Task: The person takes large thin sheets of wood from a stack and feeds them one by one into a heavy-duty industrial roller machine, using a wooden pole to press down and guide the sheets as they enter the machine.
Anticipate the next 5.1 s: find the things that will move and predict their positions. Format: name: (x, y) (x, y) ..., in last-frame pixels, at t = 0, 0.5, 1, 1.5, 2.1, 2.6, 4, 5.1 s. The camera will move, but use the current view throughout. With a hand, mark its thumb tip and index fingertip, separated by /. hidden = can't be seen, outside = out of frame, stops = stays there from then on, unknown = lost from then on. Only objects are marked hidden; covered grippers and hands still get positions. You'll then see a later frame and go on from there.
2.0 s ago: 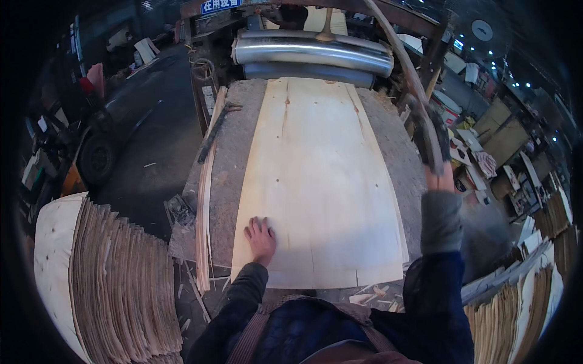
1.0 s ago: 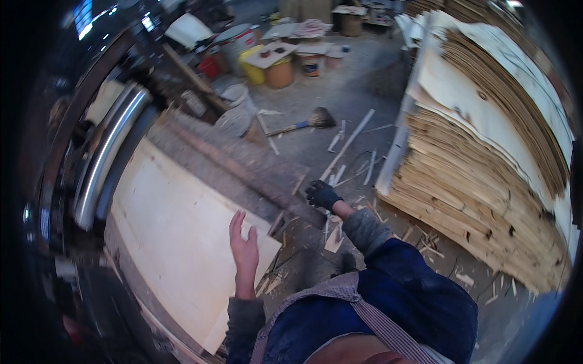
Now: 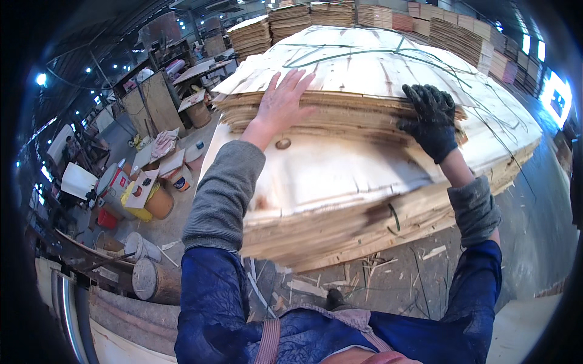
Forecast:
bundle of veneer sheets: (355, 71) (352, 69) (339, 68) (332, 53) (340, 74) (341, 313) (345, 167) (205, 264)
left hand: (315, 109)/(314, 76) (314, 106)/(310, 77) (314, 97)/(312, 70) (314, 83)/(317, 57) (307, 115)/(314, 94) (250, 317)/(237, 276) (267, 262)/(264, 245) outside
right hand: (406, 121)/(409, 89) (408, 114)/(408, 81) (413, 112)/(403, 79) (390, 78)/(381, 44) (401, 111)/(391, 96) (450, 332)/(451, 323) (445, 254)/(434, 249) (343, 207)/(334, 216)

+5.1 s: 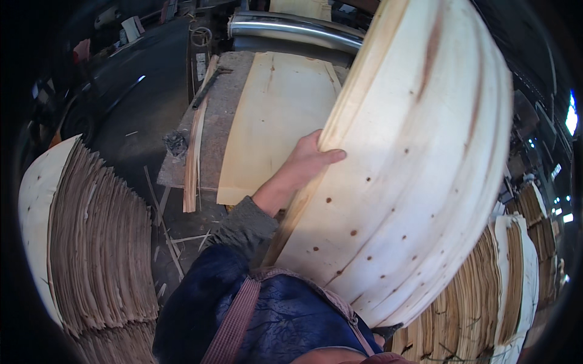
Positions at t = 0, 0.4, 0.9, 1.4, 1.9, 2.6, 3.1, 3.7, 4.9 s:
bundle of veneer sheets: (405, 168) (351, 186) (346, 182) (333, 174) (333, 183) hidden hidden hidden hidden
knotty brown-striped veneer sheet: hidden hidden hidden hidden hidden (346, 183) (346, 176) (349, 114) hidden
orange-edged veneer sheet: hidden hidden hidden hidden hidden hidden hidden (326, 216) (333, 152)
left hand: (344, 154)/(342, 138) (297, 174)/(296, 166) (277, 181)/(275, 180) (268, 181)/(259, 173) (262, 184)/(259, 179) (269, 185)/(262, 171) (271, 176)/(273, 172) (256, 227)/(241, 214) (249, 226)/(237, 213)
right hand: (406, 291)/(398, 283) (406, 272)/(397, 266) (413, 273)/(401, 268) (378, 264)/(374, 260) (338, 279)/(336, 279) (344, 272)/(341, 268) (355, 260)/(345, 263) (333, 171)/(327, 166) (331, 216)/(329, 218)

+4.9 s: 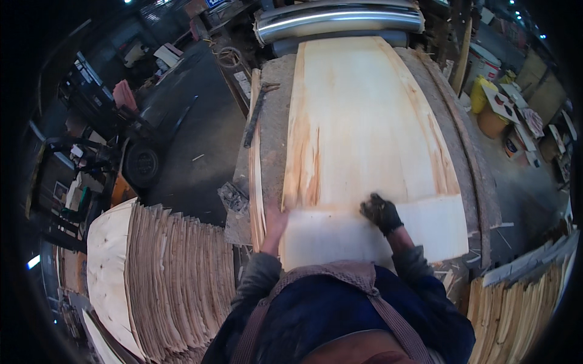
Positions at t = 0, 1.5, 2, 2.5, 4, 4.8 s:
orange-edged veneer sheet: (364, 123) (357, 94) (352, 99) (343, 67) hidden hidden
plain pale veneer sheet: (364, 235) (364, 235) (364, 235) (359, 161) (363, 79) (333, 45)
plain pale veneer sheet: hidden hidden hidden hidden (370, 188) (354, 156)
left hand: (287, 208)/(275, 197) (299, 227)/(287, 215) (296, 230)/(287, 220) (289, 222)/(286, 212) (299, 226)/(289, 215) (286, 205)/(285, 187)
right hand: (376, 196)/(374, 197) (381, 138)/(379, 137) (358, 140)/(359, 145) (357, 139)/(351, 141) (370, 157)/(364, 158) (390, 250)/(384, 257)

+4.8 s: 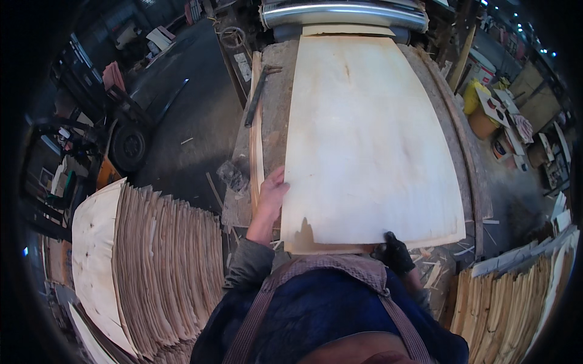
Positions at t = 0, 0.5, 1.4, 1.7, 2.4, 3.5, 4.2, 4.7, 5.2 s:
plain pale veneer sheet: (364, 136) (366, 89) (350, 30) hidden hidden hidden hidden hidden hidden
pale veneer sheet with long knot: hidden (365, 200) (373, 144) (373, 132) (361, 71) hidden hidden hidden hidden
pale veneer sheet with one knot: hidden hidden hidden hidden (368, 179) (367, 113) (359, 53) (341, 32) hidden
pale veneer sheet with two knots: hidden hidden hidden hidden hidden (363, 224) (367, 160) (364, 143) (362, 104)
left hand: (291, 185)/(288, 167) (303, 215)/(285, 199) (305, 199)/(300, 178) (288, 187)/(282, 173) (300, 215)/(282, 200) (296, 204)/(282, 189) (296, 211)/(289, 199) (289, 190)/(288, 174) (302, 217)/(285, 202)
right hand: (390, 233)/(385, 240) (368, 148)/(364, 149) (385, 248)/(377, 252) (386, 225)/(380, 234) (362, 142)/(355, 140) (382, 192)/(377, 197) (364, 213)/(354, 211) (385, 245)/(375, 250) (377, 171)/(376, 175)

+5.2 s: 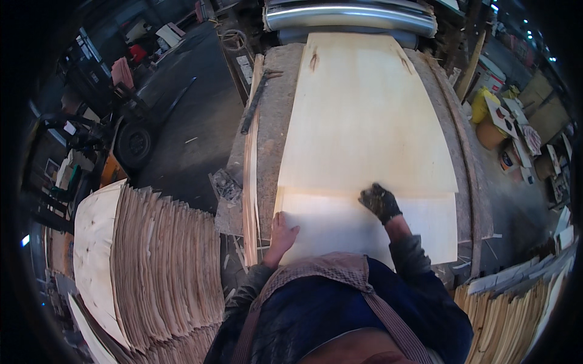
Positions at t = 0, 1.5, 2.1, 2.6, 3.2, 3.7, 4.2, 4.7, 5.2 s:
plain pale veneer sheet: (360, 227) (362, 123) (358, 67) (337, 42) hidden hidden hidden hidden hidden
dark-streaked veneer sheet: hidden (358, 233) (366, 181) (362, 164) (371, 109) (367, 70) (343, 43) hidden hidden
white veneer sheet with round knots: hidden hidden hidden hidden (360, 221) (368, 181) (371, 159) (369, 123) (365, 79)
left hand: (295, 227)/(279, 211) (299, 228)/(283, 211) (288, 227)/(285, 212) (291, 213)/(290, 190) (300, 233)/(282, 216) (290, 229)/(286, 215) (293, 216)/(292, 196) (295, 229)/(281, 214) (297, 232)/(281, 213)
right hand: (375, 185)/(373, 190) (376, 195)/(369, 200) (360, 222)/(350, 218) (380, 264)/(368, 266) (373, 172)/(367, 173) (362, 221)/(352, 219) (382, 265)/(372, 265) (374, 200)/(371, 202) (364, 185)/(357, 180)

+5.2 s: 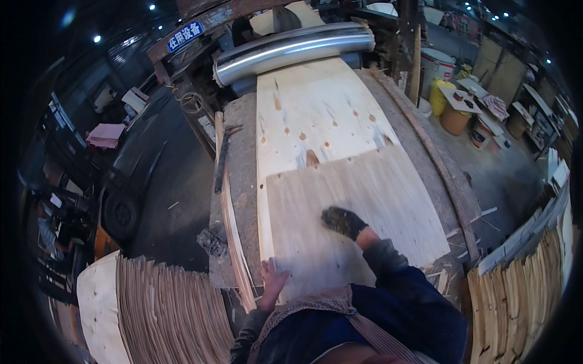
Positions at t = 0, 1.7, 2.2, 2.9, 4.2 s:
grey-brown veneer sheet: (351, 218) (324, 143) (305, 108) (290, 80) hidden
pale veneer sheet with brown streaks: hidden (345, 251) (336, 211) (319, 190) (282, 95)
left hand: (288, 273)/(269, 259) (283, 259)/(267, 250) (281, 260)/(271, 252) (256, 247)/(253, 240) (272, 261)/(268, 251)
right hand: (338, 213)/(330, 210) (348, 214)/(341, 212) (339, 244)/(330, 243) (362, 275)/(356, 280) (368, 283)/(359, 290)

